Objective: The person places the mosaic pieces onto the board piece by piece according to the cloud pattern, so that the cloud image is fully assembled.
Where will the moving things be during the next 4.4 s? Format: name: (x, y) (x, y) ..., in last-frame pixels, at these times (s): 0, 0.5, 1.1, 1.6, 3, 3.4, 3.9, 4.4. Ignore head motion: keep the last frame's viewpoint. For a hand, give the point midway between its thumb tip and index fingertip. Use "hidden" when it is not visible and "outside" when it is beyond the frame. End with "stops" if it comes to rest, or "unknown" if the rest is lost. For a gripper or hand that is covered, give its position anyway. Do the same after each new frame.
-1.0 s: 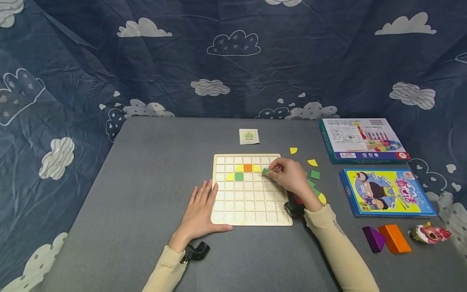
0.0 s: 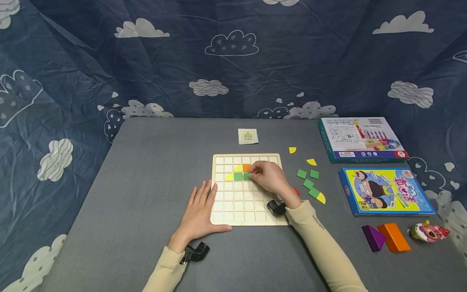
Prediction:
green square tile: (301, 174) (301, 174) (301, 174) (301, 174) (302, 173) (301, 173) (301, 175) (293, 170)
right hand: (255, 174) (256, 175) (256, 175) (263, 176) (310, 172) (309, 174) (308, 174) (298, 172)

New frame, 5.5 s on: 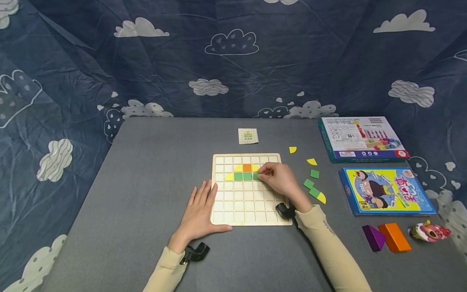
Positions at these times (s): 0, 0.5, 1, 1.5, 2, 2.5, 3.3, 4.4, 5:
yellow quarter-circle tile: (323, 198) (323, 198) (323, 198) (323, 198) (323, 198) (322, 198) (322, 197) (321, 201) (298, 188)
right hand: (264, 174) (264, 173) (264, 173) (266, 174) (279, 177) (315, 182) (325, 195) (326, 200) (305, 189)

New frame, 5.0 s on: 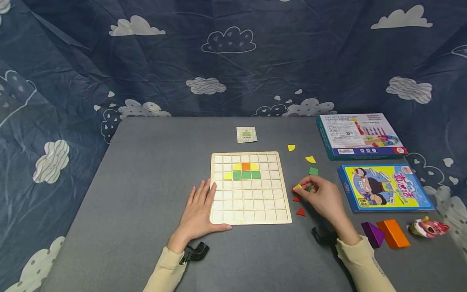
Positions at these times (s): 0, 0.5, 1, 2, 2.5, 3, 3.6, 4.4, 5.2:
yellow quarter-circle tile: (297, 187) (272, 174) (265, 175) stops
yellow quarter-circle tile: (311, 159) (311, 159) (311, 159) (311, 159) (311, 159) (310, 159) (309, 159) (304, 162) (301, 162)
right hand: (304, 187) (279, 172) (271, 172) (272, 174) (277, 177) (303, 164) (316, 159) (310, 162) (308, 162)

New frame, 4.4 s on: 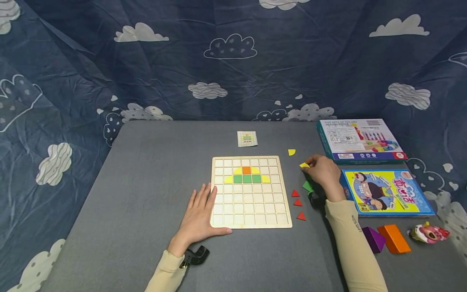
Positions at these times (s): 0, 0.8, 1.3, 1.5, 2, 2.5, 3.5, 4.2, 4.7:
yellow quarter-circle tile: (304, 165) (301, 166) (287, 167) (275, 170) (246, 177) (231, 183) (229, 187) stops
right hand: (310, 166) (308, 166) (293, 168) (282, 170) (255, 176) (239, 181) (237, 186) (254, 179) (296, 175)

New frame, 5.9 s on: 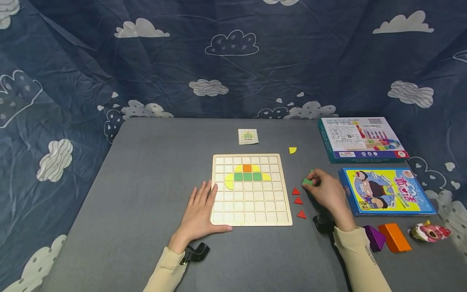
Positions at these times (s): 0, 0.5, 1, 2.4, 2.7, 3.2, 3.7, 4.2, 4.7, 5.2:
green square tile: (307, 182) (287, 176) (251, 183) (238, 186) stops
green square tile: (315, 193) (315, 193) (315, 193) (315, 193) (315, 193) (315, 193) (314, 192) (314, 192) (312, 192) (295, 185)
right hand: (312, 181) (293, 179) (259, 180) (246, 183) (247, 186) (277, 183) (313, 187) (318, 191) (317, 190) (299, 186)

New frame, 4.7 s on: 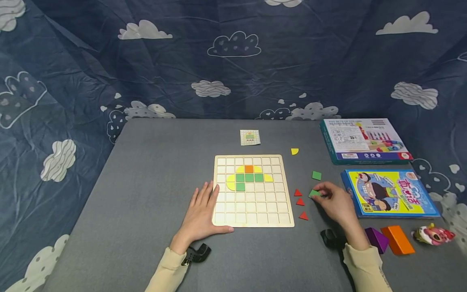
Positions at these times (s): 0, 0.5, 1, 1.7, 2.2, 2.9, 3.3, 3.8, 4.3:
green square tile: (314, 193) (297, 186) (263, 186) (250, 187) stops
right hand: (319, 191) (301, 187) (272, 185) (258, 185) (258, 185) (258, 185) (266, 187) (300, 177) (319, 171)

